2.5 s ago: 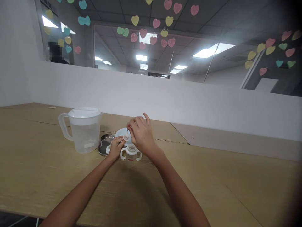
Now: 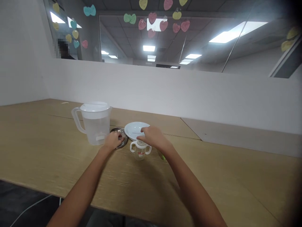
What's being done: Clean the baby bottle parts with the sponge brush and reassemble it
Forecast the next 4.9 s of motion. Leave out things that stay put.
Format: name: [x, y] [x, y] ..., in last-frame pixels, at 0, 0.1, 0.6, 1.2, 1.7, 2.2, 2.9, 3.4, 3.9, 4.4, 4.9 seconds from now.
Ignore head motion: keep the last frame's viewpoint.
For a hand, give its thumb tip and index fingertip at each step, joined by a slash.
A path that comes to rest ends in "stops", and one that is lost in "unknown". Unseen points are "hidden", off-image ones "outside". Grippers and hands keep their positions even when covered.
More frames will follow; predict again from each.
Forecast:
white collar ring with nipple: hidden hidden [134, 128] [133, 131] [143, 126] [141, 134] [140, 141] [140, 140] stops
left hand: [124, 137]/[120, 138] [124, 138]/[119, 140] [131, 128]/[129, 126] [129, 126]/[129, 128] [142, 141]/[138, 127] [146, 148]/[139, 130] [145, 148]/[139, 132] [145, 147]/[140, 137] [145, 147]/[139, 133] stops
right hand: [138, 137]/[142, 134] [139, 136]/[144, 135] [131, 133]/[133, 125] [129, 136]/[129, 128] [136, 127]/[142, 128] [141, 136]/[142, 133] [142, 137]/[139, 136] [137, 131]/[143, 132] [137, 139]/[137, 130] [133, 137]/[139, 132] [136, 141]/[137, 130]

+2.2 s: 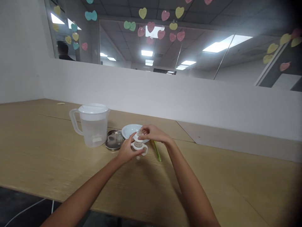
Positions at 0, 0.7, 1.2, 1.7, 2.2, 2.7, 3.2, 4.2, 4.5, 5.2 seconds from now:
white collar ring with nipple: [139, 136] [137, 142] [137, 142] [137, 142] [135, 141] [136, 140] [136, 142] stops
clear dome bottle cap: [118, 137] [118, 137] [118, 137] [118, 137] [118, 137] [118, 137] [118, 137] [133, 135] [138, 133] [137, 139]
left hand: [143, 150]/[136, 132] [142, 149]/[137, 134] [142, 149]/[137, 139] [142, 149]/[136, 135] [142, 150]/[136, 133] [142, 149]/[136, 134] [121, 134]/[122, 132] [130, 140]/[129, 137] [138, 149]/[133, 131] [140, 150]/[136, 137]
right hand: [139, 138]/[140, 135] [139, 139]/[136, 138] [135, 133]/[140, 134] [134, 140]/[134, 132] [131, 139]/[136, 134] [134, 143]/[134, 132] [132, 140]/[134, 131] [133, 138]/[128, 127] [133, 141]/[137, 130] [135, 147]/[134, 136]

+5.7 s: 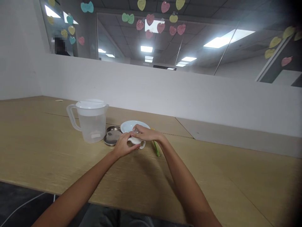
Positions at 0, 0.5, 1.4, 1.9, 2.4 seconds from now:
right hand: [132, 136]/[134, 134] [134, 135]/[132, 133] [138, 136]/[131, 132] [137, 124]/[136, 118] unknown

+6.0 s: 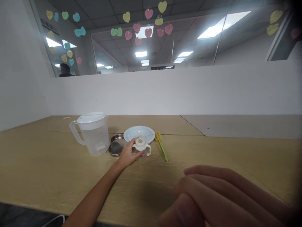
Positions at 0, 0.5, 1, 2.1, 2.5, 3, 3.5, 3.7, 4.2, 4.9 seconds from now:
clear dome bottle cap: [140, 139] [140, 139] hidden [140, 138] [140, 138] [142, 135] [146, 126] [145, 132] [142, 133] hidden

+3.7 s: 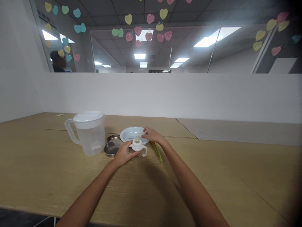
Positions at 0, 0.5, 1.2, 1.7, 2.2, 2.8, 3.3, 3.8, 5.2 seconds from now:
white collar ring with nipple: [137, 143] [137, 143] [136, 144] [137, 144] [137, 134] [138, 127] [139, 127] [140, 124] [142, 124]
left hand: [139, 152]/[137, 141] [139, 152]/[137, 141] [139, 151]/[138, 143] [139, 152]/[139, 144] [140, 152]/[138, 142] [133, 143]/[135, 140] [131, 143]/[133, 142] [130, 141]/[131, 140] [127, 138]/[129, 139]
right hand: [143, 136]/[143, 133] [140, 135]/[139, 132] [137, 146]/[136, 140] [136, 137]/[138, 137] [140, 127]/[135, 128] [141, 120]/[137, 120] [141, 119]/[139, 119] [145, 115]/[142, 116] [146, 116]/[143, 117]

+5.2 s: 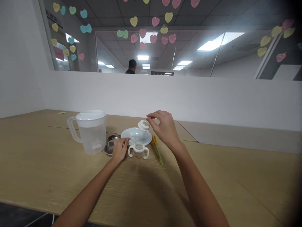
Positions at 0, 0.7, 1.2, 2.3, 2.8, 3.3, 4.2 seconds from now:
clear plastic pitcher: [93, 132] [93, 132] [93, 132] [93, 132] [93, 132] [100, 130] [109, 128]
white collar ring with nipple: [144, 125] [131, 138] [130, 139] hidden hidden hidden hidden
left hand: [128, 139]/[130, 140] [132, 142]/[130, 133] [131, 143]/[130, 133] [131, 141]/[129, 140] [80, 137]/[66, 133] unknown
right hand: [148, 118]/[146, 118] [133, 138]/[132, 134] [135, 137]/[133, 138] [157, 143]/[155, 144] [154, 151]/[155, 151] stops

